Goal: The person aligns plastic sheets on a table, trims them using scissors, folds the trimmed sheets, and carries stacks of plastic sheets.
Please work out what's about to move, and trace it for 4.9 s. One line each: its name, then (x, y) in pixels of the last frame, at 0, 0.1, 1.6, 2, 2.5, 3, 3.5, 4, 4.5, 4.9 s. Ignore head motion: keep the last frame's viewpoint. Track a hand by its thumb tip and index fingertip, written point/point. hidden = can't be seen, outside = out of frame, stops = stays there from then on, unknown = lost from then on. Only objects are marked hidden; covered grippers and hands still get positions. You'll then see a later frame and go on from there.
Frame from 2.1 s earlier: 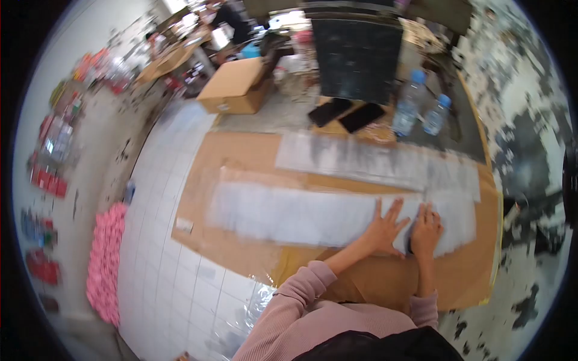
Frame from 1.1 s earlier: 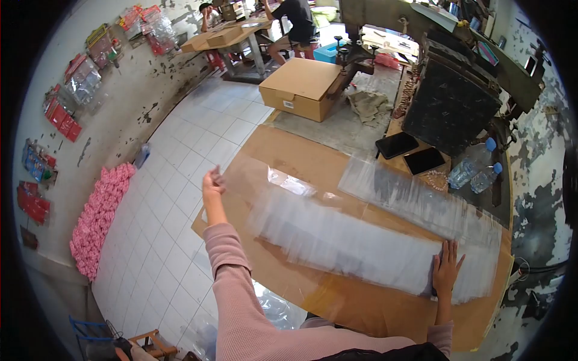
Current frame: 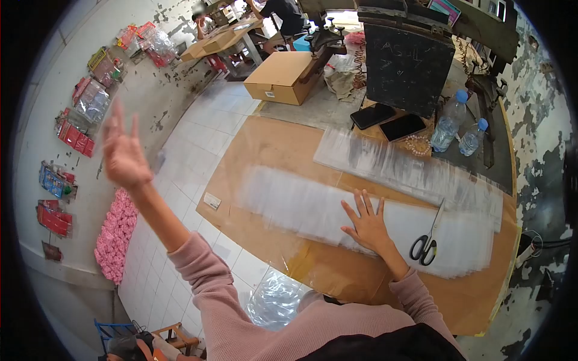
long clear plastic sheet: (239, 190) (266, 186) (331, 200) (366, 217) (369, 217) (336, 215) (378, 221) (366, 210) (367, 213) (366, 225)
left hand: (111, 131)/(118, 103) (216, 143)/(225, 121) (256, 206)/(261, 185) (264, 213)/(270, 193) (269, 212)/(275, 193) (269, 212)/(274, 193) (268, 210)/(274, 194) (289, 229)/(284, 200) (293, 178)/(308, 164) (298, 240)/(294, 213)
right hand: (343, 227)/(345, 203) (351, 220)/(351, 202) (390, 186)/(389, 186) (479, 220)/(478, 220) (449, 193)/(449, 183) (359, 201)/(359, 194) (502, 207)/(502, 209) (477, 228)/(488, 219) (477, 227)/(486, 223) (477, 224)/(484, 223)

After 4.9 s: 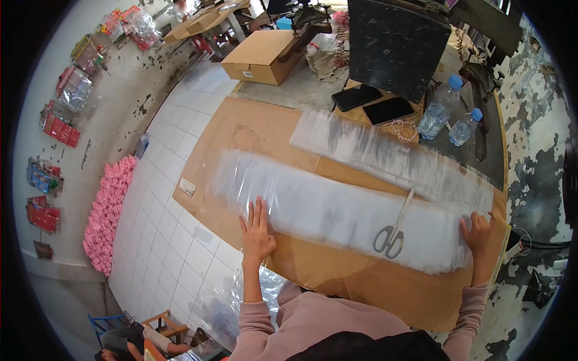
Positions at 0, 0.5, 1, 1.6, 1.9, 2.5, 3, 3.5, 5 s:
long clear plastic sheet: (343, 215) (325, 207) (247, 175) (146, 129) (350, 194) (352, 218) (380, 222) (352, 219) (214, 174)
left hand: (271, 228)/(267, 201) (313, 224)/(316, 192) (311, 223)/(312, 197) (299, 202)/(302, 191) (295, 188)/(284, 167) (297, 187)/(295, 170) (298, 188)/(293, 169) (308, 221)/(309, 193) (323, 243)/(327, 209)
right hand: (465, 220)/(473, 220) (456, 186)/(461, 173) (197, 148)/(208, 149) (108, 71)/(109, 74) (426, 159)/(426, 158) (442, 232)/(420, 228) (497, 231)/(493, 230) (461, 222)/(475, 216) (157, 140)/(154, 135)

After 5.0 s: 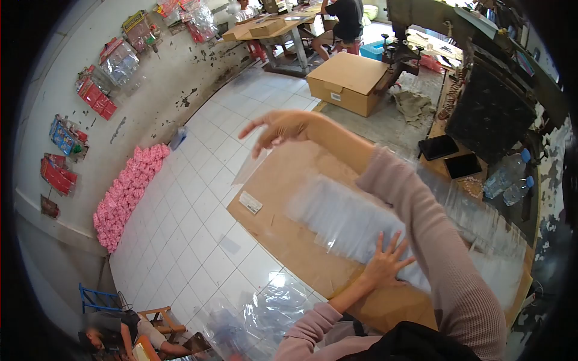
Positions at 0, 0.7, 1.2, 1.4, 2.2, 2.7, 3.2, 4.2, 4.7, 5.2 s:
long clear plastic sheet: (312, 203) (526, 254) (459, 268) (448, 264) (402, 245) (430, 260) (447, 262) (439, 262) stops
left hand: (402, 286)/(414, 255) (409, 285)/(425, 254) (409, 274)/(411, 237) (370, 233)/(382, 220) (381, 243)/(372, 220) (351, 247)/(371, 219) (332, 217)/(332, 210) (341, 222)/(341, 217) stops

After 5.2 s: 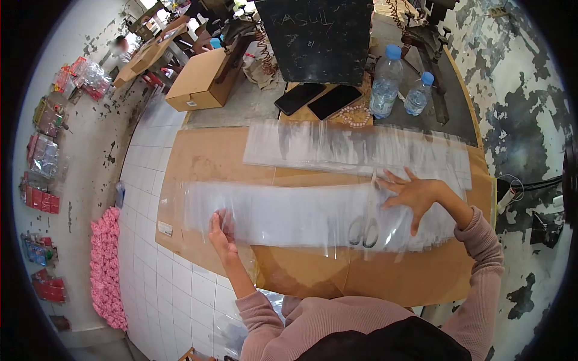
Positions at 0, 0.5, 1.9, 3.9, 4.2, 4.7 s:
long clear plastic sheet: (323, 218) (324, 218) (310, 220) (147, 138) (334, 213) (336, 219)
left hand: (213, 215)/(216, 210) (211, 215)/(210, 209) (216, 233)/(207, 238) (284, 250)/(293, 213) (287, 250)/(293, 208) (294, 280)/(296, 250)
right hand: (410, 233)/(387, 210) (430, 233)/(430, 225) (436, 186)/(445, 188) unknown

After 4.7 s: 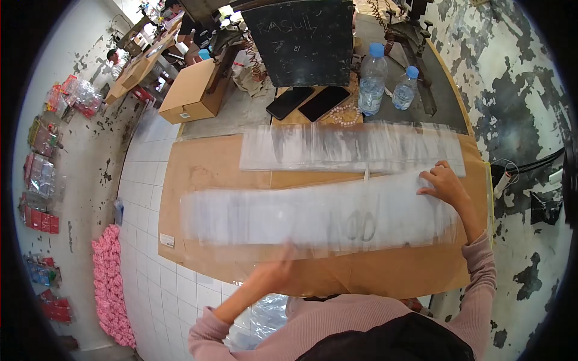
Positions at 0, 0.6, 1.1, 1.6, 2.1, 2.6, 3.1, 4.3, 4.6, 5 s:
black-handled scissors: (363, 217) (361, 215) (364, 128) (360, 137) stops
stack of clear plastic sheets: (323, 215) (323, 215) (323, 215) (323, 215) (324, 231) (327, 249) (325, 268) (323, 230) (317, 231) (317, 235)
left hand: (299, 280)/(298, 250) (313, 243)/(343, 201) (314, 246)/(344, 208) (291, 230)/(301, 182) (258, 227)/(262, 195) (249, 237)/(257, 210) (252, 261)/(257, 238) (227, 241)/(218, 227) (220, 243)/(214, 230) (223, 291)/(222, 282)
right hand: (421, 194)/(426, 179) (361, 174)/(369, 162) (401, 106)/(400, 106) (372, 209)/(373, 178) (395, 235)/(402, 203) (403, 251)/(406, 234) (404, 279)/(403, 266) (429, 238)/(432, 224) (426, 234)/(425, 223) (432, 224)/(429, 210)

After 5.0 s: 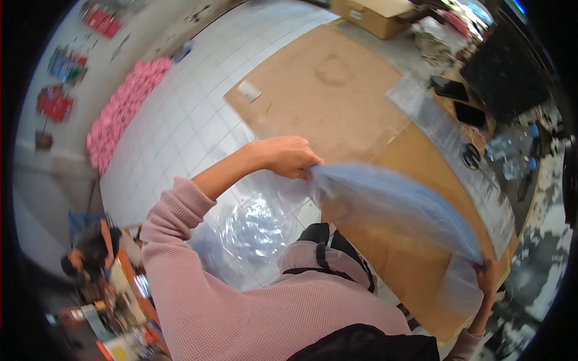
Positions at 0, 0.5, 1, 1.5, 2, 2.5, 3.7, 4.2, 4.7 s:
stack of clear plastic sheets: (397, 200) (312, 272) (251, 281) (244, 250) (247, 220) (237, 194) (237, 189) stops
left hand: (309, 179)/(315, 170) (236, 298)/(234, 287) (220, 318)/(219, 311) unknown
right hand: (474, 267)/(480, 255) (427, 261)/(420, 246) (313, 255)/(314, 246) (273, 230)/(273, 225) (273, 191)/(275, 188) (256, 173)/(258, 170) (257, 166)/(257, 161) (253, 180)/(242, 176) (266, 192)/(263, 188)

